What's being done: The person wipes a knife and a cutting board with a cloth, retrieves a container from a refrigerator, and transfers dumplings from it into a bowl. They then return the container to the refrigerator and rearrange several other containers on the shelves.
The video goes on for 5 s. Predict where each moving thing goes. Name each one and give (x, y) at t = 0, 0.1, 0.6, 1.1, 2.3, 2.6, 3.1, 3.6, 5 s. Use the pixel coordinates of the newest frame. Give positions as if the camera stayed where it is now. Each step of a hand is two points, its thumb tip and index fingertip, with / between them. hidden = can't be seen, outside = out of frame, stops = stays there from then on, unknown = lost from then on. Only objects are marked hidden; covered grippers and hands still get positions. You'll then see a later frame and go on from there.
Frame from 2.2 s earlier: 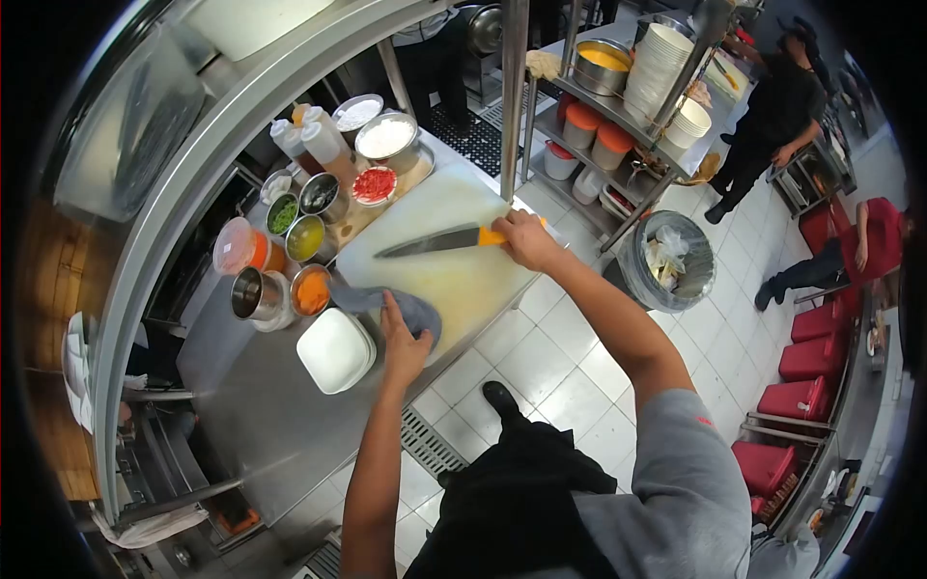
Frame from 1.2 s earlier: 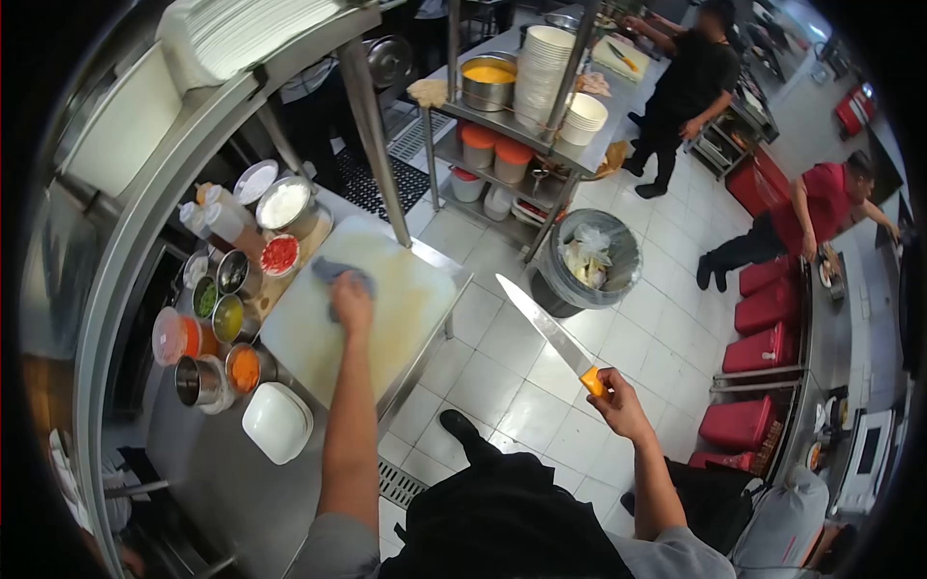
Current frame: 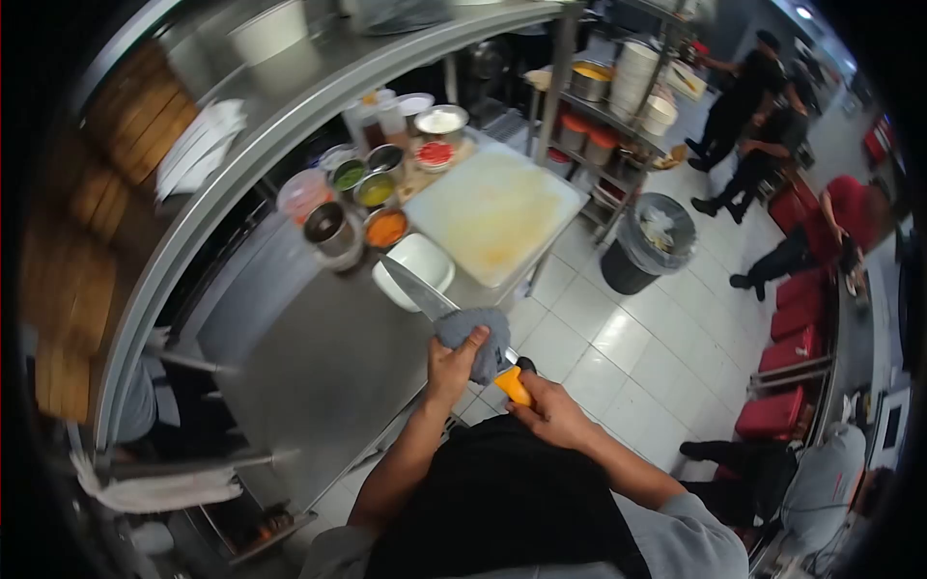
orange-handled chef's knife: (461, 327) (461, 366) (435, 335) (485, 351) (512, 192) stops
gray-blue cloth: (475, 337) (432, 336) (399, 385) (355, 364) (347, 391) (414, 363) (385, 328) (331, 330) (364, 471)
knotted white towel: (156, 488) (156, 488) (156, 488) (156, 488) (156, 488) (156, 488) (156, 488) (136, 450) (134, 462)
left hand: (484, 323)/(486, 323) (434, 325)/(440, 326) (361, 381)/(372, 369) (329, 342)/(339, 337) (373, 387)/(346, 375) (418, 399)/(392, 376) (169, 557)/(152, 545) (157, 445)/(152, 445) (167, 440)/(147, 444)
right hand: (511, 406)/(516, 389) (499, 424)/(503, 404) (482, 407)/(489, 393) (555, 374)/(548, 359) (493, 296)/(482, 291) (394, 356)/(388, 338) (367, 379)/(357, 345) (326, 365)/(307, 356) (359, 484)/(345, 495)

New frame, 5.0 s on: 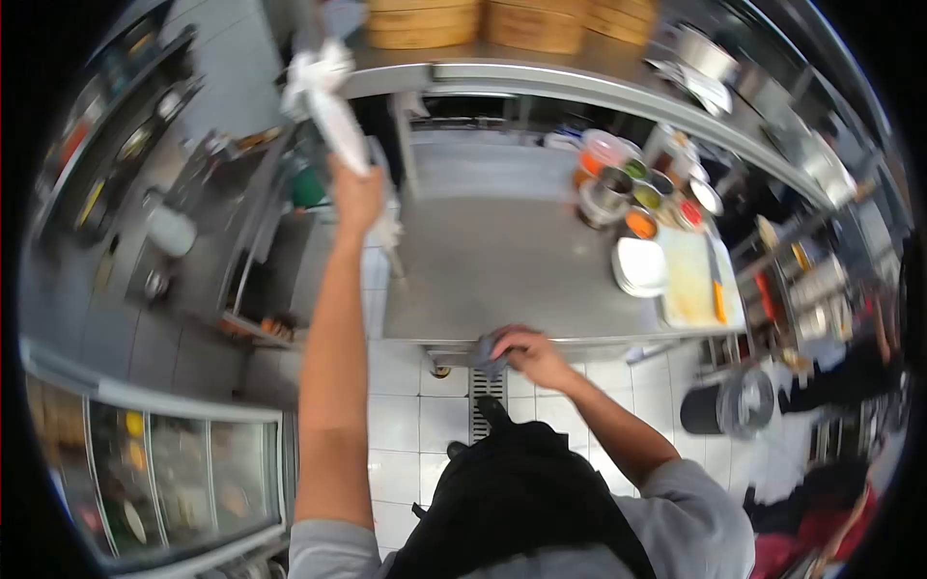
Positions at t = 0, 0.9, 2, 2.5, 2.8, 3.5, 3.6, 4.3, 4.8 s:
gray-blue cloth: (492, 355) (507, 281) stops
knotted white towel: (342, 138) (339, 163) stops
glass refrigerator door: (159, 478) (72, 463) hidden outside outside (172, 510) stops
cylindrical steel container: hidden hidden hidden (200, 427) (396, 335) (323, 306) (310, 305) (293, 312) (320, 313)
white dumplings: hidden hidden hidden (197, 429) (395, 340) (321, 308) (310, 308) (292, 315) (317, 314)
left hand: (374, 166)/(345, 149) (66, 366)/(63, 378) outside outside (220, 544)/(193, 534) (155, 301)/(149, 305) (154, 290)/(149, 292) (166, 282)/(163, 277) (164, 253)/(158, 249)
right hand: (515, 355)/(498, 352) (506, 405)/(499, 394) unknown

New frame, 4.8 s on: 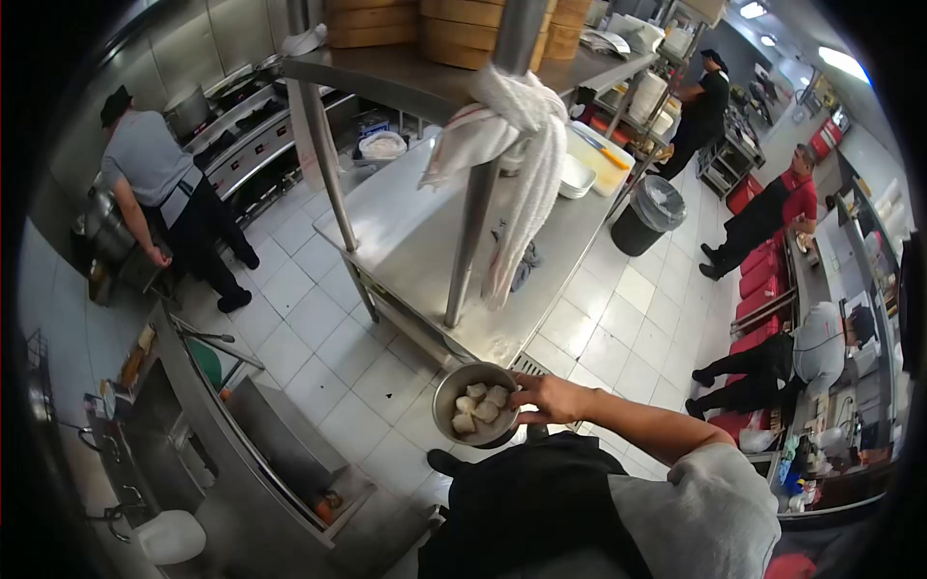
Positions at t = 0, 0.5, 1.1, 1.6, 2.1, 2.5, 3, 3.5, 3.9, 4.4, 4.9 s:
cylindrical steel container: (477, 405) (470, 415) (456, 409) (628, 288) (601, 223) (591, 209) (614, 186) (616, 229) (624, 275) (611, 317) (639, 377)
white dumplings: (479, 408) (475, 417) (457, 412) (629, 293) (571, 227) (556, 217) (552, 223) (537, 195) stops
shallow steel bowl: outside outside outside (522, 310) (566, 227) (556, 219) (552, 217) (537, 191) stops
left hand: (199, 566)/(187, 570) outside outside (536, 348)/(533, 343) (568, 252)/(569, 247) (559, 244)/(559, 239) (547, 243)/(538, 228) (568, 348)/(566, 353) (637, 499)/(631, 514) (614, 486)/(614, 495) unknown
right hand: (519, 422)/(512, 404) (504, 421)/(485, 405) (499, 415)/(486, 401) (645, 300)/(639, 283) (599, 229)/(592, 215) (586, 210)/(575, 198) (639, 200)/(632, 184) (641, 241)/(635, 225) (643, 271)/(637, 258) (633, 309)/(628, 296) (661, 373)/(659, 357)

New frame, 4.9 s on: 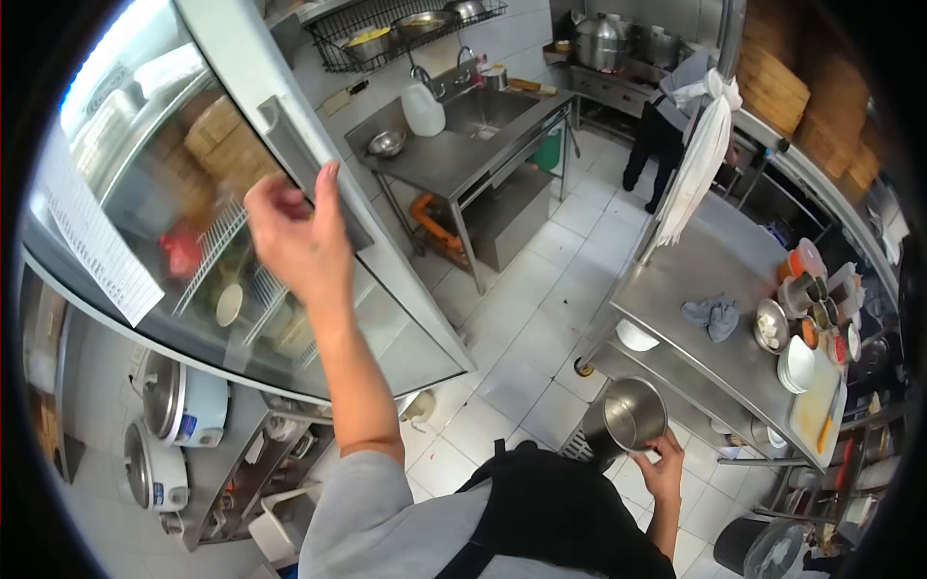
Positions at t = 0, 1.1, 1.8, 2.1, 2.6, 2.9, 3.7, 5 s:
cylindrical steel container: (627, 417) hidden hidden outside outside hidden hidden hidden

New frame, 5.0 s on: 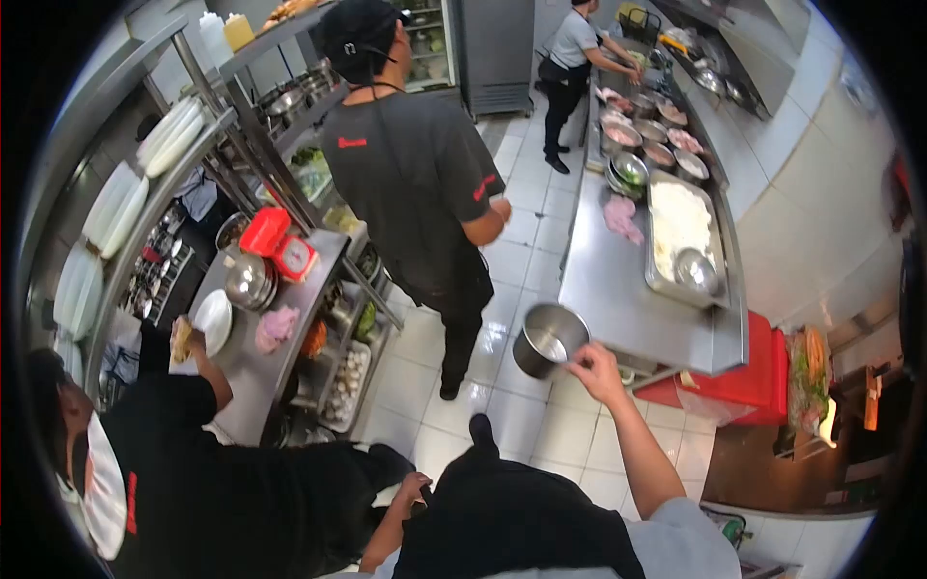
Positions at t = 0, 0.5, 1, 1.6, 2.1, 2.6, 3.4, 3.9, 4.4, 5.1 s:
cylindrical steel container: (550, 340) (578, 277) (588, 228) (588, 227) (585, 164) (570, 103) (492, 54) (479, 56) (446, 44) (387, 49)
solid gray freezer door: hidden hidden hidden hidden hidden (339, 28) (339, 28) (339, 28) (339, 28) (303, 45)
left hand: (431, 476)/(431, 476) (453, 307)/(453, 309) (551, 240)/(553, 245) (526, 257)/(516, 257) (523, 223)/(513, 225) (528, 152)/(523, 158) (450, 160)/(449, 165) (396, 74)/(399, 78) (357, 16)/(348, 23) (317, 37)/(315, 40)
right hand: (568, 364)/(579, 360) (586, 301)/(596, 301) (580, 248)/(593, 250) (580, 247)/(591, 247) (581, 177)/(589, 178) (573, 111)/(579, 110) (504, 55)/(506, 53) (485, 55)/(488, 55) (453, 43)/(455, 43) (395, 46)/(396, 46)

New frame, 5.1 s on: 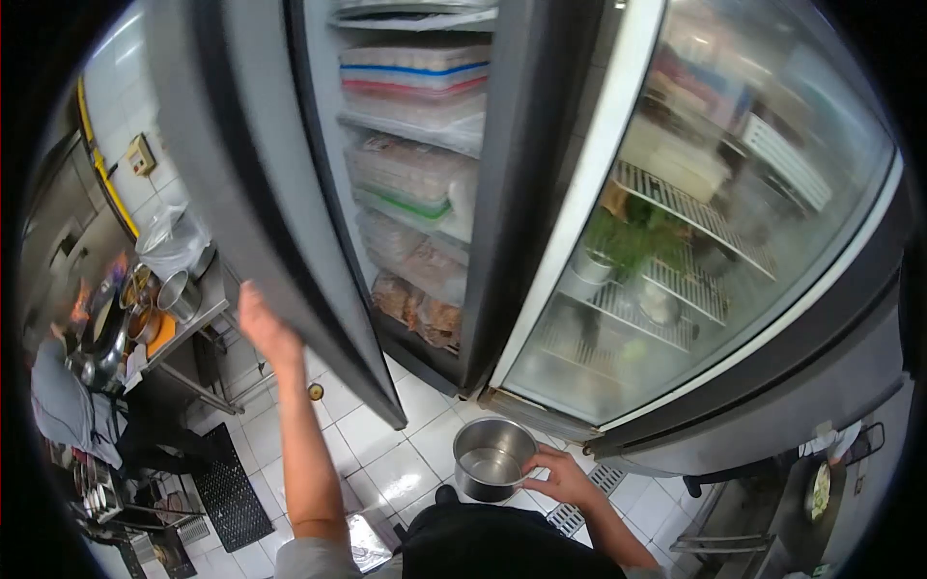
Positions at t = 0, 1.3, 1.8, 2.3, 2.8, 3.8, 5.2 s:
cylindrical steel container: (494, 459) (319, 291) (338, 327) (312, 344) (294, 332) (320, 222) outside
solid gray freezer door: (268, 217) (221, 232) stops
left hand: (250, 287)/(260, 274) (308, 325)/(288, 306) (309, 342)/(308, 315) (295, 329)/(288, 332) (281, 312)/(271, 318) (319, 201)/(315, 202) (313, 104)/(339, 105)
right hand: (520, 483)/(526, 468) (363, 215)/(365, 197) (364, 323)/(380, 333) (392, 251)/(390, 256) (426, 156)/(427, 158) (335, 247)/(339, 201) outside

